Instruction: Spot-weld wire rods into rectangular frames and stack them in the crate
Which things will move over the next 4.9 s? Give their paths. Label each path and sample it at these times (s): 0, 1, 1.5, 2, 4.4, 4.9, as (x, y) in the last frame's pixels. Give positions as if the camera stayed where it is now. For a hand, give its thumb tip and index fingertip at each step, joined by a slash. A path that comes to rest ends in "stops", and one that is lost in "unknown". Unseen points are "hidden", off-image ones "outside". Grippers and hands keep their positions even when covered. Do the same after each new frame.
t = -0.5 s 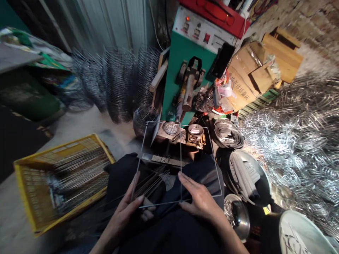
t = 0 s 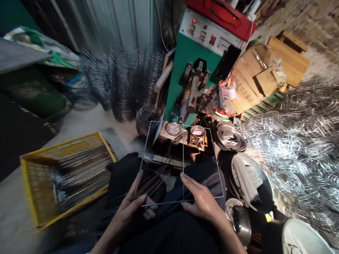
rectangular wire frame: (180, 163) (180, 130) (179, 111) (179, 108) hidden (186, 146)
straight wire rod: (183, 163) (183, 131) (182, 110) (181, 107) hidden hidden
left hand: (150, 194)/(140, 175) (157, 152)/(153, 138) (160, 123)/(154, 112) (160, 120)/(155, 110) unknown
right hand: (188, 204)/(180, 176) (182, 158)/(184, 141) (184, 130)/(188, 124) (185, 126)/(188, 121) (234, 221)/(235, 221) (236, 219)/(235, 221)

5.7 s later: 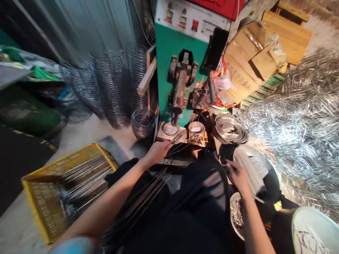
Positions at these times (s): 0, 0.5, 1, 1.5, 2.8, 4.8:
rectangular wire frame: (176, 143) (172, 142) (165, 141) (163, 138) (165, 134) (78, 194)
small metal pin: (225, 164) (181, 142) (173, 138) (172, 135) (175, 129) hidden
left hand: (172, 145)/(170, 149) (164, 150)/(164, 153) (155, 153)/(156, 155) (155, 150)/(156, 151) (156, 142)/(157, 145) (68, 199)/(69, 203)
right hand: (227, 165)/(224, 163) (183, 141)/(182, 146) (175, 138)/(174, 142) (173, 134)/(173, 138) (174, 128)/(176, 134) (173, 177)/(174, 178)

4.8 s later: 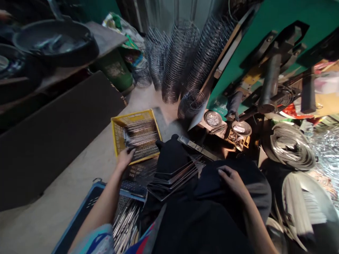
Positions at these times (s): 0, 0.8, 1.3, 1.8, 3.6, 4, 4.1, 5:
rectangular wire frame: hidden (197, 144) (257, 163) hidden (227, 161) (231, 164) (229, 162) (232, 167)
straight wire rod: hidden hidden hidden (303, 203) (248, 173) (228, 166) (233, 165) (233, 167)
left hand: (138, 147)/(138, 149) (182, 138)/(179, 139) (239, 165)/(239, 162) unknown
right hand: (219, 170)/(217, 171) (293, 206)/(295, 211) (296, 208)/(297, 213) (306, 215)/(301, 211) (237, 197)/(241, 175) (220, 206)/(224, 177) (224, 205)/(229, 178) (227, 210)/(230, 181)

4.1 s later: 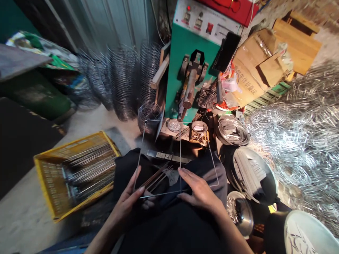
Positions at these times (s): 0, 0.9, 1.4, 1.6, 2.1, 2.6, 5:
rectangular wire frame: (177, 157) (179, 159) (180, 156) (180, 155) (179, 153) (178, 109) hidden
straight wire rod: (181, 158) (181, 159) (182, 157) (182, 156) (182, 153) (180, 109) hidden
left hand: (147, 187)/(139, 170) (149, 191)/(142, 171) (150, 188)/(142, 169) (150, 186)/(143, 168) (151, 185)/(144, 166) (158, 126)/(152, 115) unknown
right hand: (180, 197)/(178, 170) (183, 200)/(178, 172) (184, 197)/(179, 170) (184, 195)/(180, 169) (183, 190)/(180, 167) (184, 131)/(187, 119) (230, 201)/(232, 203)

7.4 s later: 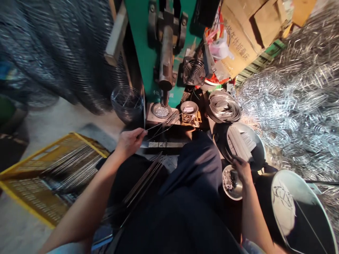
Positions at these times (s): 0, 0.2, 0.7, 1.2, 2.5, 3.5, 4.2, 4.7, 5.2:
rectangular wire frame: (158, 129) (160, 128) (154, 127) (154, 125) (152, 117) (156, 112) (150, 118) outside (65, 189)
small metal pin: hidden (221, 146) (169, 125) (163, 121) (163, 112) (170, 106) hidden hidden hidden
left hand: (146, 133)/(145, 137) (148, 133)/(146, 137) (141, 134)/(139, 141) (144, 133)/(145, 138) (145, 127)/(147, 132) (148, 117)/(150, 123) (141, 125)/(142, 129) outside (56, 193)/(61, 195)

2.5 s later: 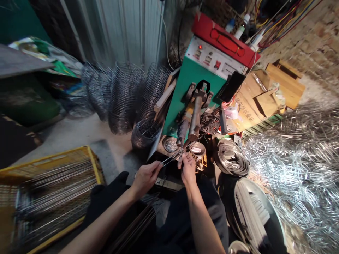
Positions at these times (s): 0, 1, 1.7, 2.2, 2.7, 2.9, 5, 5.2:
rectangular wire frame: (172, 157) (176, 154) (169, 159) (5, 187) (48, 219) hidden hidden hidden
small metal pin: (182, 155) (188, 151) hidden hidden hidden hidden hidden hidden
rectangular wire frame: hidden hidden hidden hidden hidden (123, 252) (146, 220) (162, 213)
straight wire rod: hidden hidden hidden hidden hidden hidden (247, 211) (246, 218)
left hand: (162, 166)/(161, 171) (169, 157)/(167, 163) (161, 163)/(159, 168) outside (38, 222)/(37, 227) (106, 250)/outside outside/(86, 236) outside/(99, 233)
right hand: (183, 153)/(182, 159) (189, 150)/(188, 157) (171, 208)/(169, 207) (160, 221)/(159, 217) (169, 216)/(168, 212) (183, 208)/(180, 204) (249, 224)/(245, 210) (244, 249)/(245, 211)

